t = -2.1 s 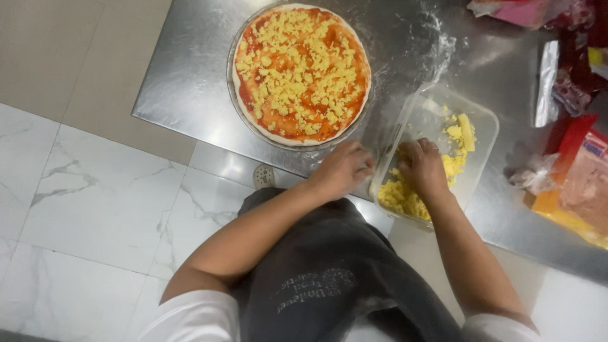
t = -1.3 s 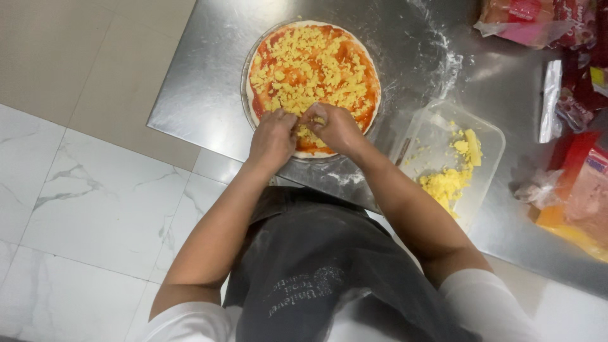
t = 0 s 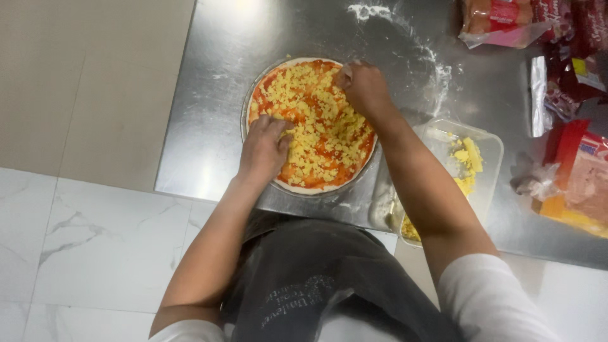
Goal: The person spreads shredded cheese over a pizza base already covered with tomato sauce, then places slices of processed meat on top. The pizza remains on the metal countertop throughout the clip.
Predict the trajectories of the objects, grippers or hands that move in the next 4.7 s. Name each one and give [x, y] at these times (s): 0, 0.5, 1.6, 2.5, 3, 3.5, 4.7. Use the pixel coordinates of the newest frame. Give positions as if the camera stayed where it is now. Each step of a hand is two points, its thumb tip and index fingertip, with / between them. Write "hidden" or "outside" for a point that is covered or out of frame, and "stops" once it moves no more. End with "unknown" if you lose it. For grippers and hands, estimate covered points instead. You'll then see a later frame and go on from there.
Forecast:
long chunk of cheese: [473, 154] [473, 154] [440, 137] [350, 156] [337, 153] [342, 147] [341, 134]
left hand: [288, 139]/[291, 127] [322, 137]/[334, 129] [509, 217]/[532, 205] [402, 184]/[394, 175] [355, 178]/[351, 173] [358, 172]/[356, 161] [365, 155]/[363, 150]
right hand: [344, 70]/[338, 70] [418, 128]/[416, 125] [517, 170]/[517, 158] [411, 180]/[407, 174] [371, 170]/[371, 161] [377, 169]/[374, 158] [376, 157]/[372, 147]

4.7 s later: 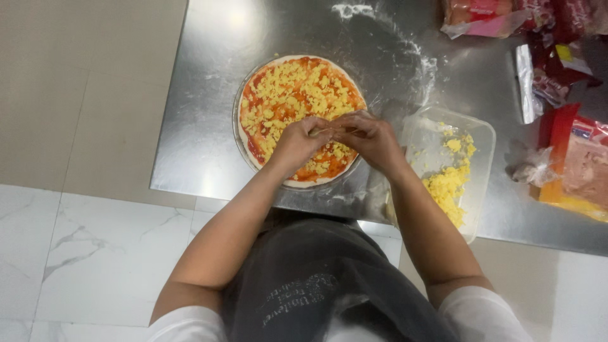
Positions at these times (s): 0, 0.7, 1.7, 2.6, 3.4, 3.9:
long chunk of cheese: [324, 130] [326, 99] [323, 93] [286, 80] [250, 65] [265, 66]
left hand: [330, 136]/[330, 133] [328, 104]/[326, 103] [315, 97]/[316, 89] [286, 81]/[285, 73] [260, 67]/[260, 58] [257, 70]/[256, 65]
right hand: [338, 135]/[333, 127] [363, 81]/[361, 77] [318, 97]/[321, 88] [307, 64]/[301, 63] [297, 56]/[292, 58] [261, 72]/[259, 63]

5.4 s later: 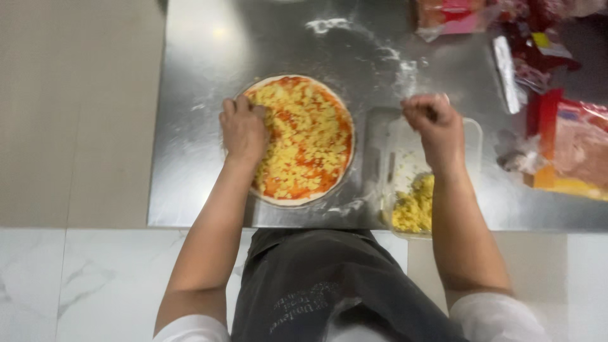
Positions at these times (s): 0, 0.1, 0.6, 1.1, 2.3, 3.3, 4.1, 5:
clear plastic cheese container: [427, 176] [427, 176] [427, 176] [427, 176] [427, 176] [427, 176] [427, 172] [474, 162]
small clear bag of meat pieces: [523, 159] [523, 159] [523, 159] [523, 159] [472, 149] [385, 153] [360, 164] [394, 166]
left hand: [258, 121]/[264, 111] [269, 118]/[278, 106] [428, 184]/[466, 168] [508, 179]/[517, 164] [480, 141]/[483, 142] [402, 148]/[388, 138] [342, 145]/[360, 143] [398, 147]/[395, 146]
right hand: [405, 111]/[408, 105] [426, 148]/[419, 138] [464, 188]/[465, 175] outside [498, 161]/[506, 151] [427, 137]/[416, 142] [410, 155]/[403, 141] [433, 161]/[434, 150]

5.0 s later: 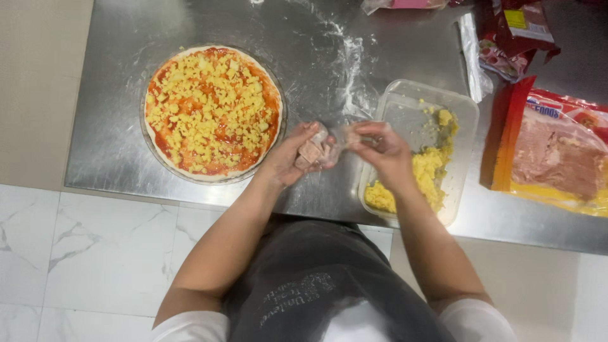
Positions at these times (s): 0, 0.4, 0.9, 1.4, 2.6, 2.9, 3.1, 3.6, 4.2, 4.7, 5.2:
small clear bag of meat pieces: [317, 150] [287, 144] [305, 137] [302, 134] [291, 132] stops
small square meat slice: hidden hidden hidden [337, 139] [234, 150] [233, 149] [236, 150] [246, 153] [236, 140] [230, 100] [257, 132]
left hand: [315, 128]/[321, 128] [294, 133]/[294, 124] [311, 125]/[320, 118] [300, 144]/[300, 119] [235, 153]/[238, 142] [233, 150]/[236, 138] [236, 150]/[239, 140] [243, 153]/[245, 140] [241, 141]/[238, 130] [234, 102]/[236, 92] [214, 149]/[225, 146]
right hand: [356, 147]/[358, 135] [308, 146]/[308, 131] [306, 148]/[316, 126] [331, 141]/[339, 128] [236, 154]/[233, 137] [235, 159]/[230, 138] [239, 156]/[233, 138] [247, 155]/[240, 136] [238, 151]/[229, 129] [237, 106]/[225, 85] [258, 133]/[256, 131]

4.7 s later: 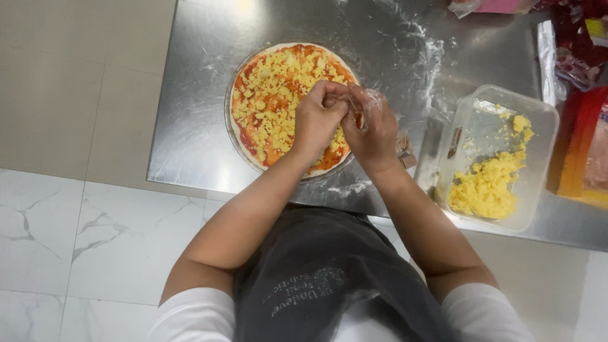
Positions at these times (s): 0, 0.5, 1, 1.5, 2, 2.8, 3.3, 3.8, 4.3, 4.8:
small square meat slice: [346, 101] [350, 132] [330, 150] [328, 155] stops
small square meat slice: hidden [313, 147] [302, 155] [297, 157] [300, 159] [304, 164] [304, 164] hidden hidden hidden
small stack of meat squares: [409, 161] [409, 161] [409, 161] [409, 161] [418, 157] [398, 167] [388, 153] [325, 143] [303, 133] [254, 146]
left hand: [345, 102]/[346, 92] [307, 148]/[319, 145] [301, 158]/[301, 153] [301, 162]/[303, 156] [328, 156]/[331, 147] [389, 146]/[393, 153] [372, 147]/[374, 140] [324, 146]/[324, 133] [312, 144]/[313, 123] [264, 150]/[270, 145]
right hand: [349, 107]/[353, 87] [350, 133]/[347, 131] [333, 147]/[328, 144] [328, 148]/[330, 150] [407, 158]/[419, 142] [408, 158]/[415, 140] [382, 155]/[382, 141] [332, 149]/[328, 134] [320, 142]/[318, 123] [294, 159]/[287, 158]

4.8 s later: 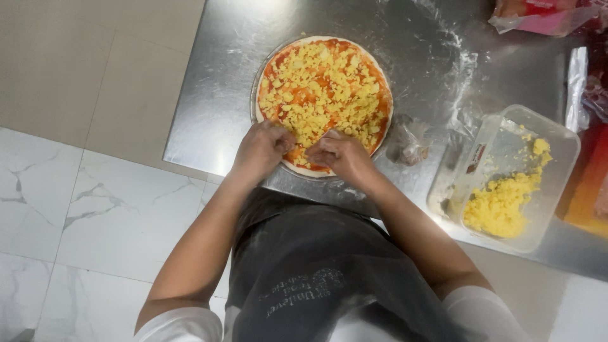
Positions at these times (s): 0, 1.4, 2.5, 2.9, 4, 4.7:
small stack of meat squares: [288, 142] [295, 126] [254, 112] [251, 112] [272, 113] [269, 108]
left hand: [286, 143]/[293, 138] [294, 137]/[300, 106] [256, 114]/[265, 102] [252, 116]/[268, 102] [273, 116]/[277, 84] [266, 113]/[273, 97]
right hand: [316, 156]/[309, 154] [303, 138]/[303, 125] [260, 125]/[257, 108] [256, 119]/[257, 108] [278, 127]/[278, 106] [275, 123]/[280, 105]

